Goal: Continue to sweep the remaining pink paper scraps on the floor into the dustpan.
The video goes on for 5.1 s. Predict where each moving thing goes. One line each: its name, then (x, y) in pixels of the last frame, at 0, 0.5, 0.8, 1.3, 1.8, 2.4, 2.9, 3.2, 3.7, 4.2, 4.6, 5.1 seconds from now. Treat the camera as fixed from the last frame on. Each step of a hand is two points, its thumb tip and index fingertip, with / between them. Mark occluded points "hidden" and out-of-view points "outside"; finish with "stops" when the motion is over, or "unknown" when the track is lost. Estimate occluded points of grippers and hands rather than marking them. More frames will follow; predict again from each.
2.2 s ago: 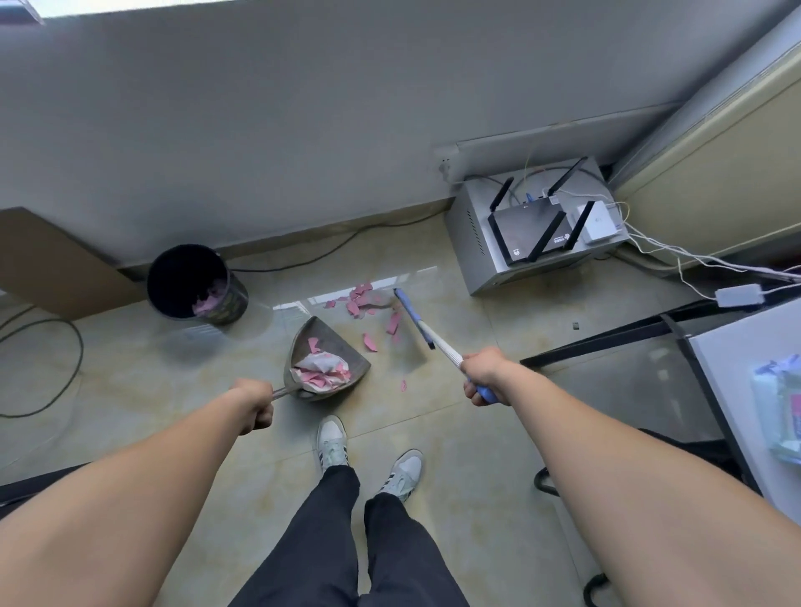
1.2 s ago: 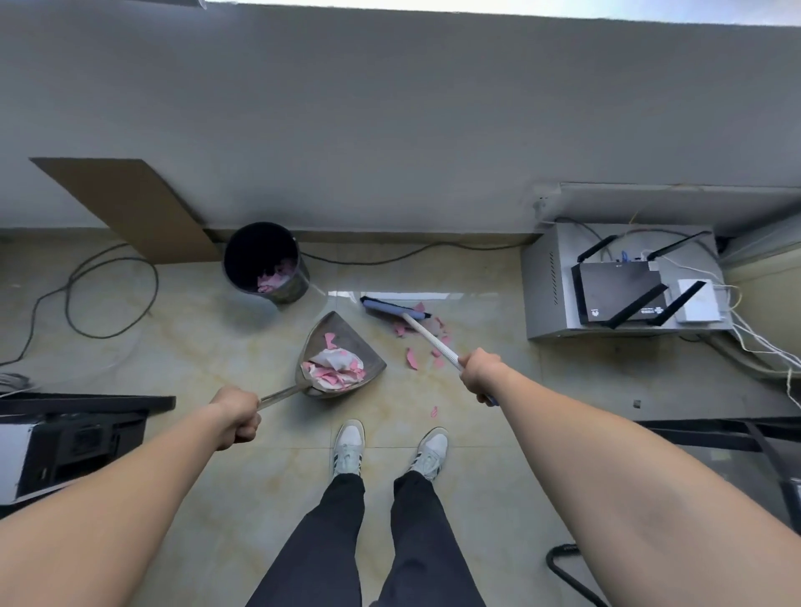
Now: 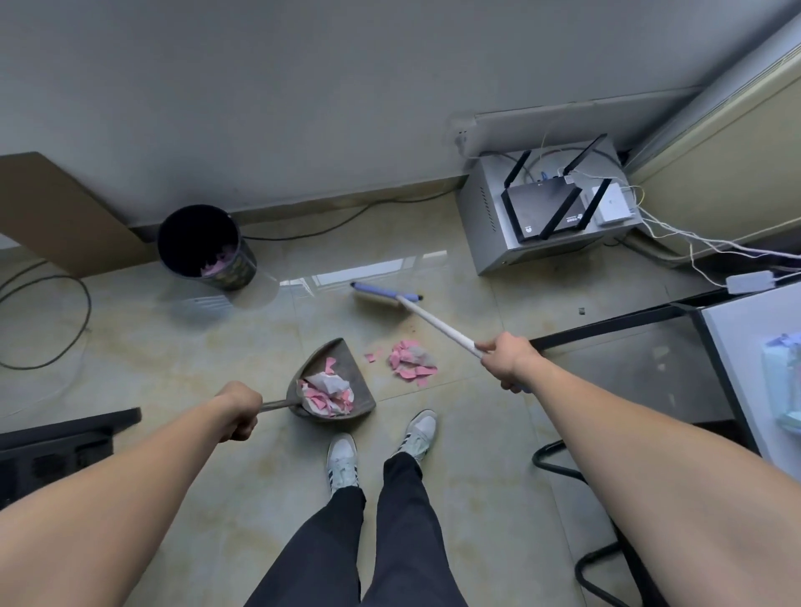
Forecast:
blue and white broom: (421, 313) (411, 341) (415, 370) (449, 379) (408, 405) (374, 405) (385, 383) (387, 402) (333, 401) (309, 377) (276, 404) (254, 434)
gray long-handled dustpan: (330, 384) (324, 386) (325, 388) (323, 397) (328, 400) (326, 402) (302, 406) (293, 416) (291, 416) (247, 422) (212, 452) (205, 453)
pink paper scraps: (409, 360) (409, 360) (409, 360) (409, 360) (368, 403) (316, 418) (281, 422) (271, 430) (265, 433) (196, 443) (148, 486) (124, 502)
left hand: (243, 408)/(251, 409) (244, 425)/(250, 432) (244, 432)/(251, 437) (245, 421)/(252, 428) (253, 435)/(261, 441) (243, 436)/(254, 442) (228, 440)/(236, 444) (209, 444)/(221, 451) (205, 454)/(215, 460) (164, 499)/(177, 497) (133, 541)/(140, 532) (132, 540)/(130, 534)
right hand: (493, 351)/(477, 341) (472, 379)/(458, 378) (499, 399)/(480, 399) (469, 440)/(459, 427) (430, 457)/(416, 448) (429, 446)/(409, 435) (426, 443)/(414, 423) (397, 460)/(387, 450) (394, 439)/(386, 427) (366, 415)/(360, 402) (325, 421)/(320, 417) (323, 413)/(317, 409)

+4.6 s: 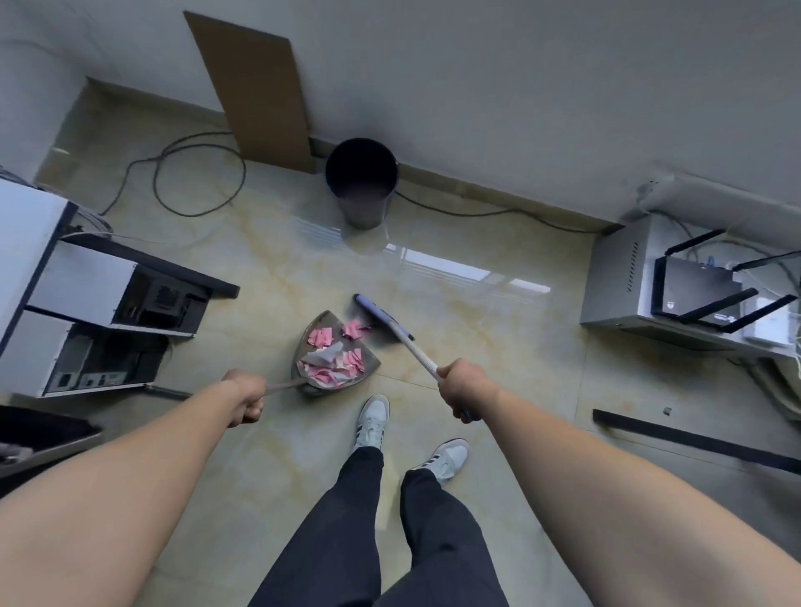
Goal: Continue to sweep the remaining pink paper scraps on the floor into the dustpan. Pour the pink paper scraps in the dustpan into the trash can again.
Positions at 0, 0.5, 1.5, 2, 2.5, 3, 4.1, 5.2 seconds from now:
blue and white broom: (408, 344) (389, 359) (385, 248) (389, 169) (378, 130) (310, 111) (375, 135) (347, 113)
gray long-handled dustpan: (333, 355) (330, 353) (273, 225) (270, 152) (273, 66) (237, 44) (286, 94) (281, 89)
pink paper scraps: (333, 355) (330, 357) (284, 234) (278, 173) (292, 112) (284, 99) (320, 146) (319, 151)
left hand: (249, 393)/(260, 389) (250, 392)/(255, 386) (175, 277)/(181, 270) (136, 186)/(157, 187) (186, 104)/(200, 107) (229, 86)/(221, 88) (250, 146)/(249, 134) (243, 148)/(244, 134)
right hand: (449, 381)/(438, 375) (463, 373)/(449, 367) (474, 280)/(458, 275) (495, 208)/(468, 211) (483, 176)/(458, 170) (388, 175)/(378, 166) (455, 207)/(437, 192) (417, 182)/(407, 175)

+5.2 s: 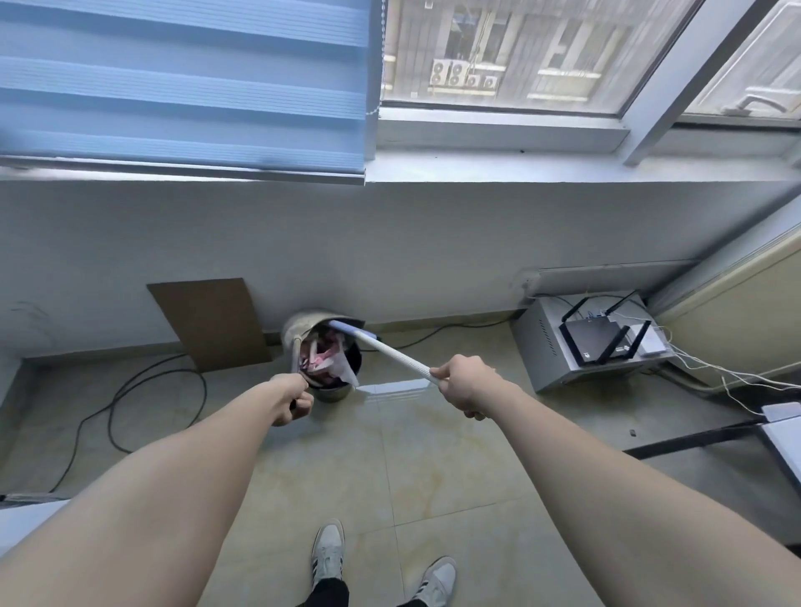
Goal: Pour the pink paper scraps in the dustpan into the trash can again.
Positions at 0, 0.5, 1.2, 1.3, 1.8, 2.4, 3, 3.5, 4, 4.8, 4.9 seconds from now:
blue and white broom: (384, 349) (373, 371) (376, 351) (372, 353) (366, 346) (362, 355) (359, 330) (364, 352) (372, 348) (381, 355) (376, 349)
gray long-handled dustpan: (322, 343) (312, 339) (307, 318) (308, 316) (311, 320) (311, 309) (315, 313) (290, 312) (311, 311) (298, 319) (301, 322)
left hand: (302, 389)/(307, 381) (291, 386)/(300, 378) (288, 378)/(296, 373) (289, 377)/(297, 371) (290, 365)/(291, 358) (283, 360)/(287, 355) (286, 348)/(284, 343) (266, 346)/(264, 342) (280, 354)/(286, 347) (269, 351)/(274, 345) (273, 351)/(274, 346)
right hand: (448, 376)/(431, 370) (443, 396)/(424, 396) (448, 377)/(433, 371) (446, 374)/(432, 369) (451, 365)/(431, 362) (414, 371)/(413, 369) (421, 357)/(404, 351) (421, 371)/(416, 368) (428, 370)/(425, 369) (435, 381)/(427, 376) (432, 376)/(425, 372)

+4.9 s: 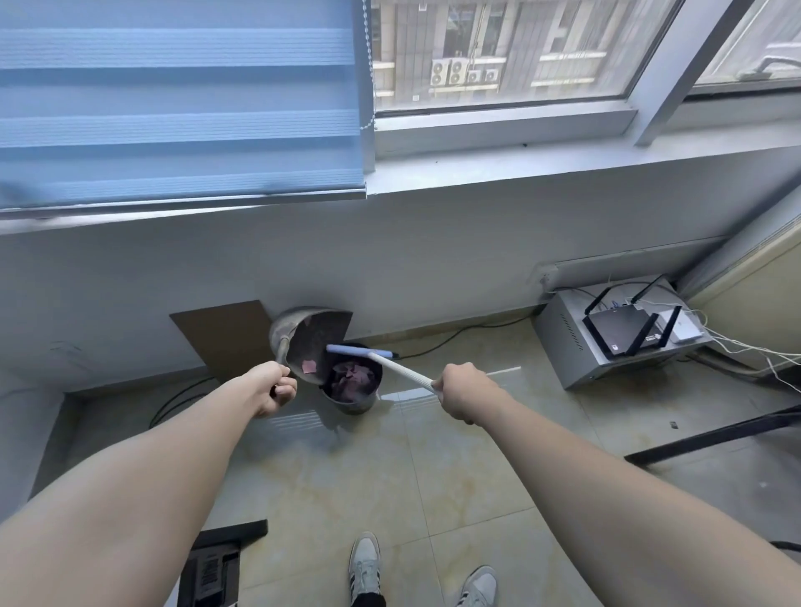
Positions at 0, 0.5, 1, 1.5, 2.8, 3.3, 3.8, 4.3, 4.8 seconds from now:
blue and white broom: (388, 364) (392, 345) (435, 344) (366, 373) (364, 344) (393, 358) (401, 344) (437, 330) (464, 341)
gray long-handled dustpan: (312, 343) (334, 347) (359, 349) (309, 341) (301, 349) (310, 345) (316, 339) (368, 334) (431, 349)
left hand: (287, 375)/(287, 370) (309, 366)/(299, 369) (348, 369)/(341, 366) (302, 377)/(299, 378) (294, 374)/(290, 372) (297, 363)/(295, 360) (305, 357)/(302, 354) (359, 357)/(349, 355) (420, 362)/(412, 368)
right hand: (447, 388)/(440, 384) (456, 375)/(438, 368) (493, 368)/(481, 364) (437, 389)/(425, 384) (423, 380)/(419, 379) (444, 367)/(442, 364) (465, 365)/(454, 359) (475, 358)/(460, 355) (494, 383)/(481, 375)

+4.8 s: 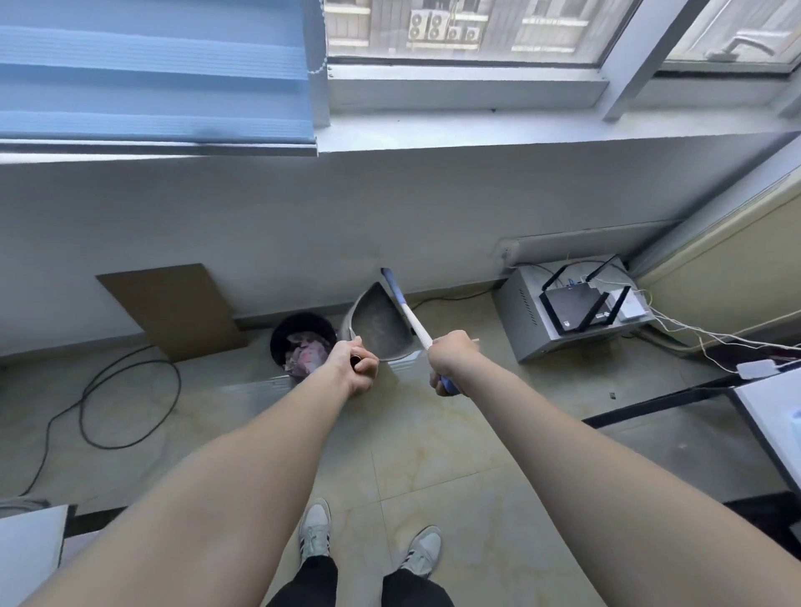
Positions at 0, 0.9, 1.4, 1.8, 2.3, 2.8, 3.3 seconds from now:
blue and white broom: (412, 318) (361, 386) (354, 401) (365, 412) (368, 422) (347, 425) (343, 430)
gray long-handled dustpan: (377, 325) (356, 390) (352, 402) (347, 421) (353, 419) (349, 421) (345, 427)
left hand: (365, 338)/(355, 346) (364, 408)/(359, 416) (366, 418)/(365, 423) (343, 431)/(349, 435) (359, 445)/(357, 443) (347, 436)/(356, 451) (345, 445)/(355, 467)
right hand: (439, 362)/(427, 353) (396, 412)/(385, 413) (382, 432)/(374, 434) (384, 441)/(383, 442) (376, 452)/(381, 450) (359, 459)/(356, 465) (351, 474)/(355, 485)

